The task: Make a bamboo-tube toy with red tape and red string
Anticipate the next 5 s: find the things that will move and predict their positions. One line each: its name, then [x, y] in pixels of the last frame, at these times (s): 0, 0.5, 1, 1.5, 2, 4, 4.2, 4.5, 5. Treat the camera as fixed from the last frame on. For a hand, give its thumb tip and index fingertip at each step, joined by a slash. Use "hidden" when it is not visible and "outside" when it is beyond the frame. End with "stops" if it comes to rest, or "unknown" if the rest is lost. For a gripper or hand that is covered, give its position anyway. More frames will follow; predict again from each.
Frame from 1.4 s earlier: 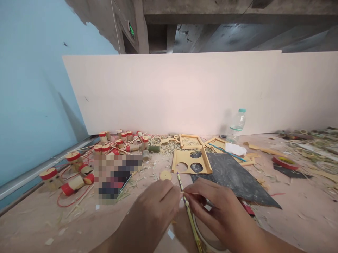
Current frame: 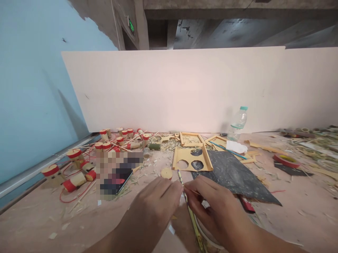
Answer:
short bamboo sliver: [182, 185] [183, 186] [183, 195] [181, 188] [171, 171] hidden hidden hidden hidden
thin bamboo stick: [188, 188] [187, 186] [187, 195] [185, 189] [185, 190] [284, 215] stops
left hand: [175, 195]/[179, 206] [178, 186]/[184, 193] [178, 189]/[183, 201] [174, 184]/[183, 193] [176, 169]/[173, 173] [182, 207]/[188, 209] [182, 211]/[190, 213] [178, 215]/[186, 213] [178, 222]/[186, 218]
right hand: [192, 191]/[189, 204] [192, 188]/[186, 197] [193, 195]/[186, 207] [189, 188]/[185, 200] [189, 190]/[186, 205] unknown

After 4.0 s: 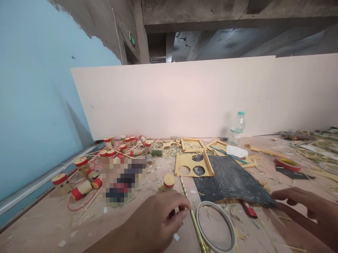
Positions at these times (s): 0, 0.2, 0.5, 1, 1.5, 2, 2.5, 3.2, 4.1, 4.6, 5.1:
red string: hidden hidden hidden hidden hidden hidden hidden [201, 127] [197, 124] [206, 193] [186, 222]
left hand: [185, 213]/[191, 215] [186, 217]/[193, 219] [181, 221]/[190, 220] [182, 228]/[190, 225] [184, 229]/[191, 228] [186, 230]/[192, 230] [191, 235]/[196, 235] [190, 232]/[193, 233] [185, 230]/[192, 229] [177, 196]/[183, 200] [181, 191]/[182, 195]

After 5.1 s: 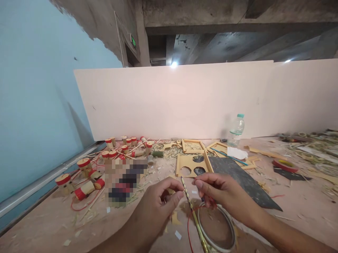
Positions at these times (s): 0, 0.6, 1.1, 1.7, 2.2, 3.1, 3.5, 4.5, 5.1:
short bamboo sliver: [183, 192] [188, 194] [188, 196] [189, 201] [188, 198] [184, 191] [185, 197] [186, 199] [189, 198]
left hand: [183, 191]/[184, 195] [190, 195]/[188, 195] [189, 195]/[188, 199] [186, 201]/[188, 203] [185, 191]/[190, 200] [183, 190]/[186, 192] [185, 198]/[184, 205] [188, 199]/[185, 204] [191, 199]/[185, 204]
right hand: [193, 181]/[195, 193] [187, 203]/[187, 213] [188, 201]/[183, 209] [186, 206]/[183, 218] [187, 200]/[187, 217] [189, 197]/[185, 204] [191, 194]/[191, 209] [186, 198]/[189, 210] [187, 198]/[190, 205]

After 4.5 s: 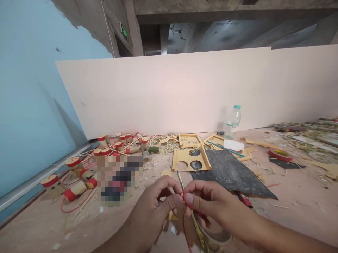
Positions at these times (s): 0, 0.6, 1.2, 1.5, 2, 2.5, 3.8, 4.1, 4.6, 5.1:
red string: [184, 220] [184, 221] [185, 222] [185, 222] [185, 223] [186, 223] [187, 223] [189, 224] [191, 225] [192, 224]
left hand: [184, 195]/[180, 200] [186, 194]/[181, 200] [186, 195]/[185, 201] [187, 197]/[188, 192] [185, 196]/[187, 200] [184, 196]/[185, 197] [183, 196]/[182, 191] [185, 194]/[184, 191] [184, 195]/[185, 197] [184, 194]/[186, 195]
right hand: [180, 194]/[184, 206] [182, 194]/[186, 200] [182, 202]/[188, 205] [182, 203]/[188, 205] [183, 200]/[188, 206] [184, 199]/[188, 204] [187, 196]/[188, 198] [190, 202]/[187, 204] stops

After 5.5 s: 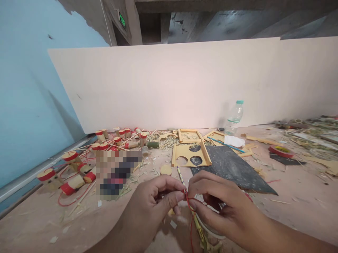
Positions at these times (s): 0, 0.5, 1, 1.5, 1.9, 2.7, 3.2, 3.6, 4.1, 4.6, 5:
left hand: [186, 192]/[187, 196] [185, 189]/[183, 195] [184, 186]/[181, 196] [187, 192]/[185, 190] [184, 186]/[183, 188] [184, 189]/[185, 195] [183, 187]/[182, 188] [184, 187]/[184, 191] [187, 191]/[186, 194] [183, 191]/[183, 197] [186, 191]/[185, 197]
right hand: [191, 202]/[187, 208] [192, 196]/[188, 200] [189, 198]/[191, 204] [186, 191]/[190, 198] [189, 190]/[191, 197] [193, 188]/[191, 197] [195, 195]/[192, 200] [192, 200]/[186, 207] [187, 195]/[188, 199] [191, 196]/[189, 202] [189, 194]/[188, 199]

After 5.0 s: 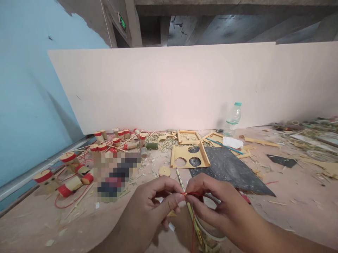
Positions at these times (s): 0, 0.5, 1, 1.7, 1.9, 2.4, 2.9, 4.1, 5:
short bamboo sliver: [185, 194] [184, 194] [185, 194] [180, 195] [184, 199] [183, 193] [185, 196] [182, 188] hidden
red string: [193, 221] [195, 220] [193, 219] [192, 217] [194, 214] [194, 214] [193, 213] [194, 210] [195, 209]
left hand: [185, 192]/[183, 198] [188, 192]/[184, 199] [190, 193]/[185, 200] [189, 198]/[184, 198] [186, 197]/[179, 195] [181, 188]/[179, 209] [187, 192]/[183, 200] [180, 189]/[183, 197] [168, 181]/[164, 160]
right hand: [187, 196]/[186, 201] [187, 195]/[189, 201] [188, 197]/[189, 199] [190, 193]/[188, 199] [189, 191]/[189, 192] [194, 188]/[190, 195] [190, 193]/[189, 200] [187, 186]/[189, 197] [195, 172]/[189, 177]

